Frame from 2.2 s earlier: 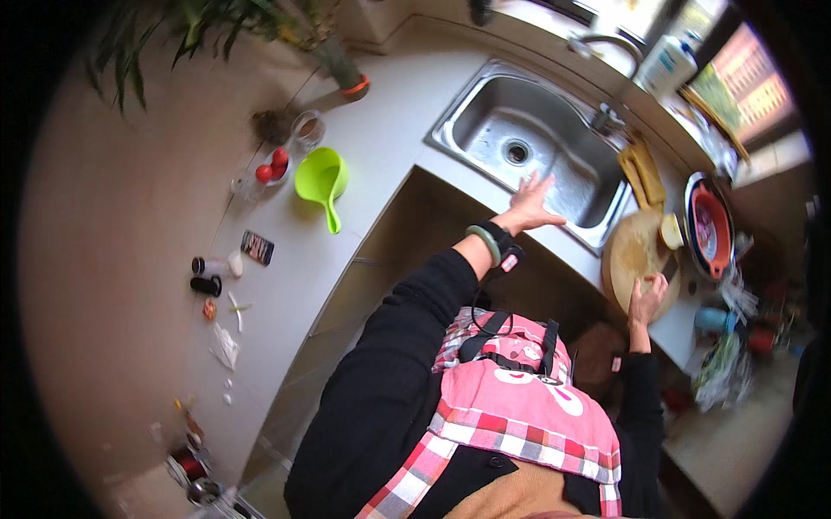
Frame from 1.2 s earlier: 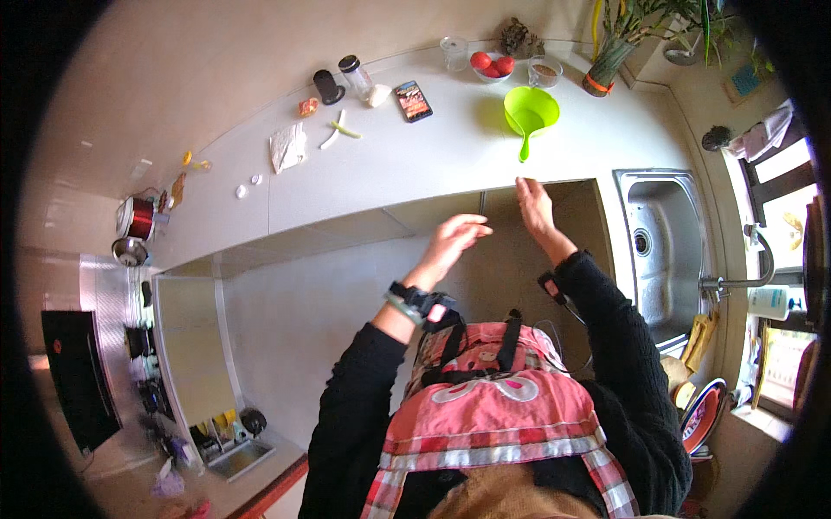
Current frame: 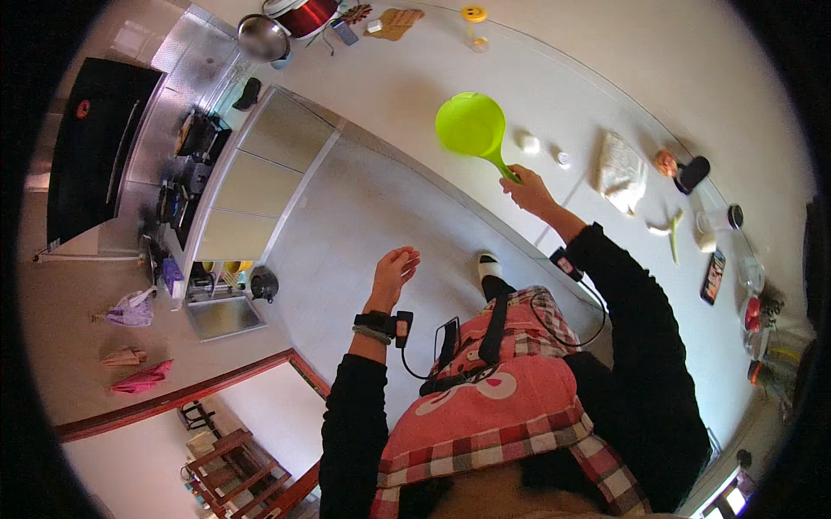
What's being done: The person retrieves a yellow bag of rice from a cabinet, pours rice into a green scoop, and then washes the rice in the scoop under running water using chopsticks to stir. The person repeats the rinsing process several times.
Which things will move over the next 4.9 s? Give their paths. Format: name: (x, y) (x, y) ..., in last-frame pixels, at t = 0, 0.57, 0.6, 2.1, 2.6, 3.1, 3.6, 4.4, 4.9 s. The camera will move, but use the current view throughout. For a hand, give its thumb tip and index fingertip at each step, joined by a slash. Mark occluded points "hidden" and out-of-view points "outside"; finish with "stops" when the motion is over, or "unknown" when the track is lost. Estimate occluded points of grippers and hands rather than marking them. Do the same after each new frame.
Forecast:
green plastic scoop: (471, 127) (456, 88) (456, 88) (456, 88) (456, 88) (456, 88) (456, 88) (456, 88) hidden
left-hinged frosted cabinet door: hidden hidden hidden (361, 180) (359, 179) (342, 165) stops
right-hinged frosted cabinet door: hidden hidden hidden (509, 221) (530, 298) (548, 337) stops
left hand: (405, 253)/(411, 249) (411, 181)/(416, 180) (416, 179)/(420, 178) (321, 191)/(319, 190) (323, 184)/(322, 177) (404, 200)/(409, 196) (467, 195)/(470, 193) (483, 189)/(488, 176) (466, 190)/(474, 179)
right hand: (501, 181)/(504, 179) (488, 131)/(500, 130) (494, 130)/(508, 128) (494, 202)/(503, 199) (485, 328)/(486, 326) (492, 296)/(502, 296) (500, 235)/(504, 232) (497, 219)/(501, 215) (491, 203)/(515, 205)

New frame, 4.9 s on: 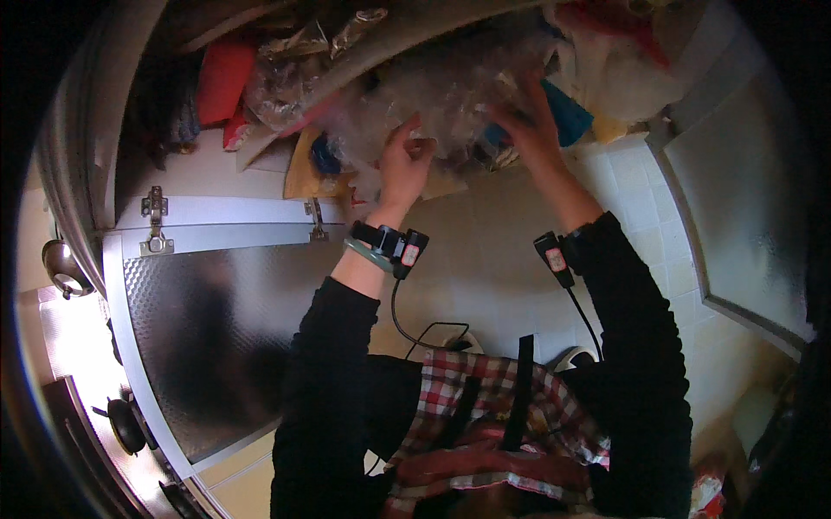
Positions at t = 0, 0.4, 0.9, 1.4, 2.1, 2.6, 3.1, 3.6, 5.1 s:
crumpled clear plastic bag: (422, 104) (400, 117) (424, 111) (446, 100) (380, 131) (360, 122) (387, 120) (395, 123) (444, 122)
food packet with green label: hidden hidden hidden hidden (492, 70) (494, 63) (514, 63) (514, 70) (523, 78)
left hand: (431, 146)/(420, 119) (455, 157)/(446, 123) (392, 82)/(386, 73) (386, 52)/(387, 42) (502, 113)/(506, 97) (464, 126)/(445, 90) (498, 113)/(522, 86) (460, 106)/(452, 75) (463, 67)/(456, 52)
right hand: (491, 108)/(524, 71) (478, 125)/(487, 81) (479, 131)/(486, 89) (478, 141)/(482, 98) (508, 132)/(493, 94) (520, 131)/(520, 86) (524, 150)/(517, 111) (495, 140)/(492, 90) (502, 123)/(487, 87)

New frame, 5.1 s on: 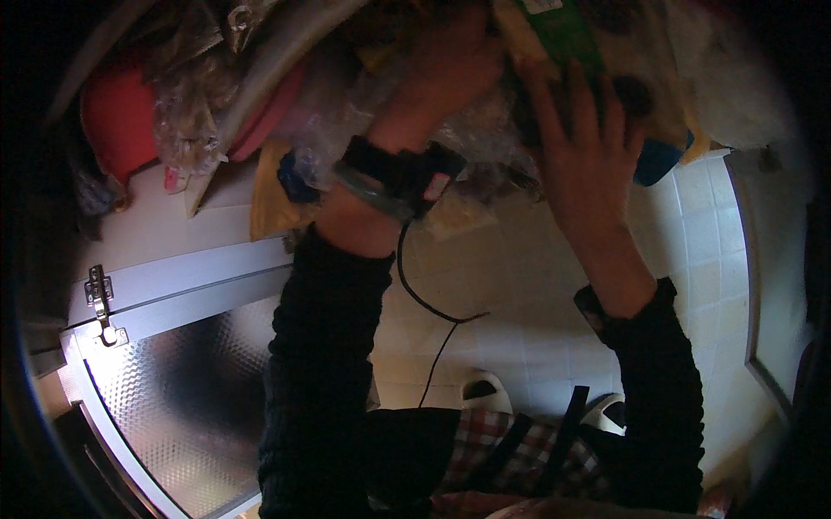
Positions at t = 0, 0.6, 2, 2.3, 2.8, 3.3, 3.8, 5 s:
left-hinged frosted cabinet door: (188, 409) (188, 409) (188, 409) (188, 409) (188, 409) (188, 409) (188, 409) (226, 422)
right-hinged frosted cabinet door: (776, 279) (776, 279) (776, 279) (776, 279) (776, 279) (776, 279) (776, 279) (807, 273)
yellow rice bag: hidden hidden (363, 190) (408, 155) (531, 245) (576, 267) (643, 383) hidden
crumpled clear plastic bag: (461, 136) (380, 102) (380, 102) (380, 102) (380, 102) (380, 102) (380, 102) hidden
food packet with green label: (591, 58) (582, 43) (588, 28) (590, 37) (595, 44) (541, 19) (576, 7) hidden
left hand: (487, 42)/(474, 22) (444, 13)/(434, 2) (382, 316)/(331, 286) (435, 326)/(459, 284) (597, 181)/(626, 136) (544, 93)/(550, 32) (485, 279)/(502, 204) outside/(290, 499)
right hand: (554, 129)/(532, 71) (557, 126)/(541, 71) (547, 150)/(554, 80) (510, 156)/(512, 123) (543, 203)/(528, 187) (610, 239)/(594, 229) (698, 352)/(693, 339) unknown

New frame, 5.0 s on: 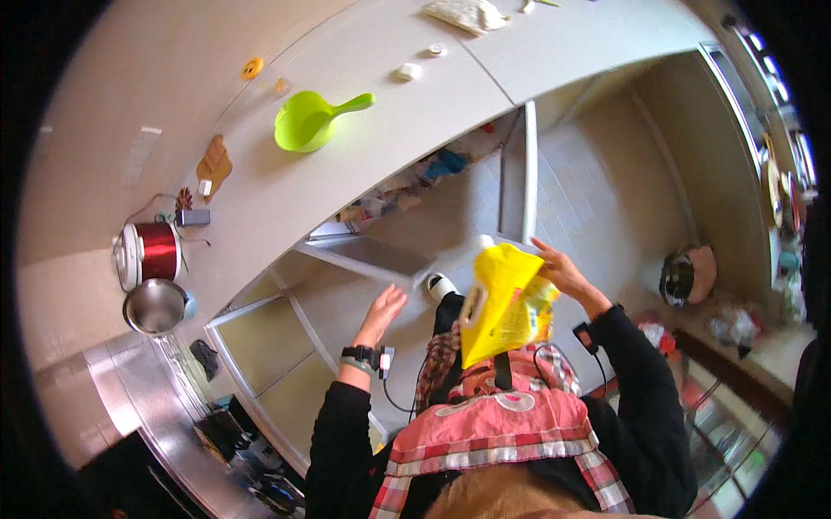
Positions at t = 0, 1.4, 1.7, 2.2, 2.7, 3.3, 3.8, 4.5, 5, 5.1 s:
yellow rice bag: (506, 304) (430, 168) (406, 178) (374, 162) (376, 155) (407, 165) (415, 158) (345, 103) (368, 93) (364, 89)
white screw cap of the rice bag: (486, 241) (415, 69) (363, 88) (312, 90) (302, 89) (301, 96) hidden hidden hidden hidden
left hand: (400, 297)/(391, 286) (342, 150)/(349, 141) (334, 96)/(352, 75) (324, 82)/(330, 98) (310, 90)/(323, 92) (310, 100)/(315, 102) (299, 160)/(294, 133) (297, 60)/(308, 52) (293, 47)/(308, 48) (293, 50)/(306, 54)
right hand: (537, 268)/(525, 264) (488, 142)/(482, 136) (450, 127)/(441, 125) (422, 108)/(419, 101) (422, 110)/(418, 102) (439, 118)/(435, 111) (445, 109)/(446, 101) (449, 112)/(446, 97) (419, 183)/(429, 142) (421, 175)/(428, 142)

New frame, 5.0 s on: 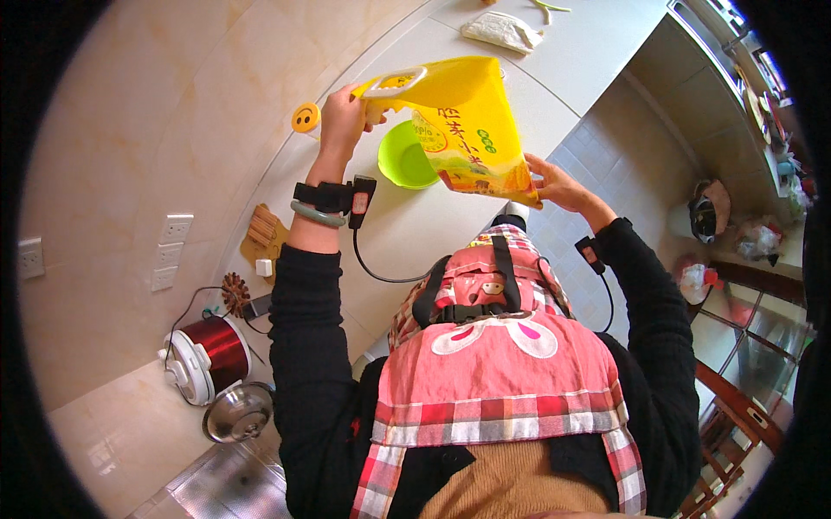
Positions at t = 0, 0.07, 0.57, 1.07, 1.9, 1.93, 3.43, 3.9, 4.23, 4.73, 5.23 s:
yellow rice bag: (461, 127) (456, 124) (459, 105) (477, 102) (439, 49) (443, 45) (503, 74) (485, 102) (454, 89) (454, 92) (453, 80)
left hand: (367, 89)/(379, 88) (363, 93)/(374, 94) (357, 126)/(358, 131) (364, 128)/(369, 133) (502, 148)/(496, 128) (501, 149)/(496, 131) (398, 139)/(363, 118) (406, 132)/(392, 115) (392, 140)/(393, 138) (417, 150)/(417, 141) (429, 148)/(427, 140)
right hand: (522, 197)/(511, 158) (528, 191)/(513, 159) (576, 107)/(568, 99) (604, 73)/(594, 66) (588, 78)/(580, 68) (590, 79)/(582, 69) (576, 118)/(577, 119) (579, 118)/(582, 116) (551, 75)/(546, 69) (550, 62)/(542, 52) (564, 51)/(553, 48)

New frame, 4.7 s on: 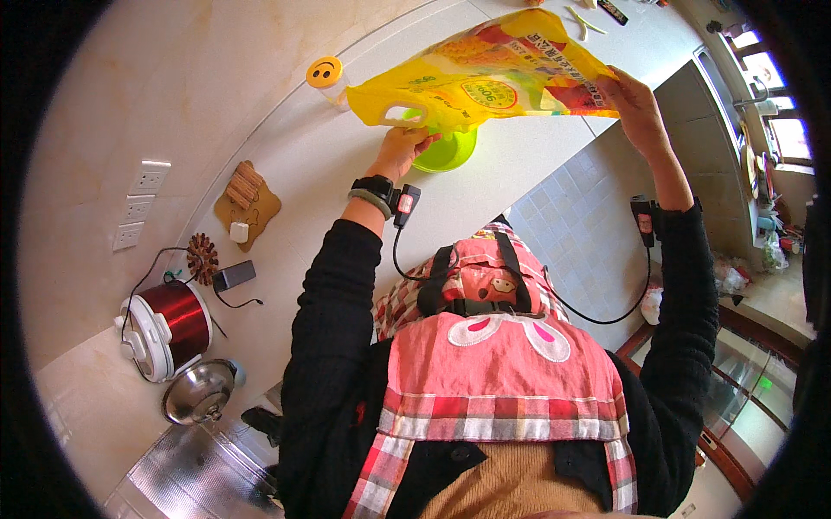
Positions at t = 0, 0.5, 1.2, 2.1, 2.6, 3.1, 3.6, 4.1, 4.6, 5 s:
yellow rice bag: (487, 80) (489, 69) (485, 61) (478, 69) (479, 62) (482, 62) (486, 68) (470, 63) (466, 68) (486, 72)
left hand: (427, 130)/(428, 121) (439, 130)/(438, 122) (438, 130)/(435, 122) (436, 129)/(430, 120) (438, 128)/(435, 120) (439, 129)/(435, 120) (444, 133)/(441, 125) (443, 132)/(439, 121) (440, 133)/(438, 125) (425, 128)/(426, 120)
right hand: (598, 81)/(589, 68) (615, 76)/(600, 68) (609, 99)/(604, 79) (613, 119)/(596, 86) (627, 90)/(622, 73) (636, 80)/(631, 68) (633, 78)/(632, 63) (626, 74)/(621, 56) (580, 81)/(565, 67) (585, 99)/(573, 85)

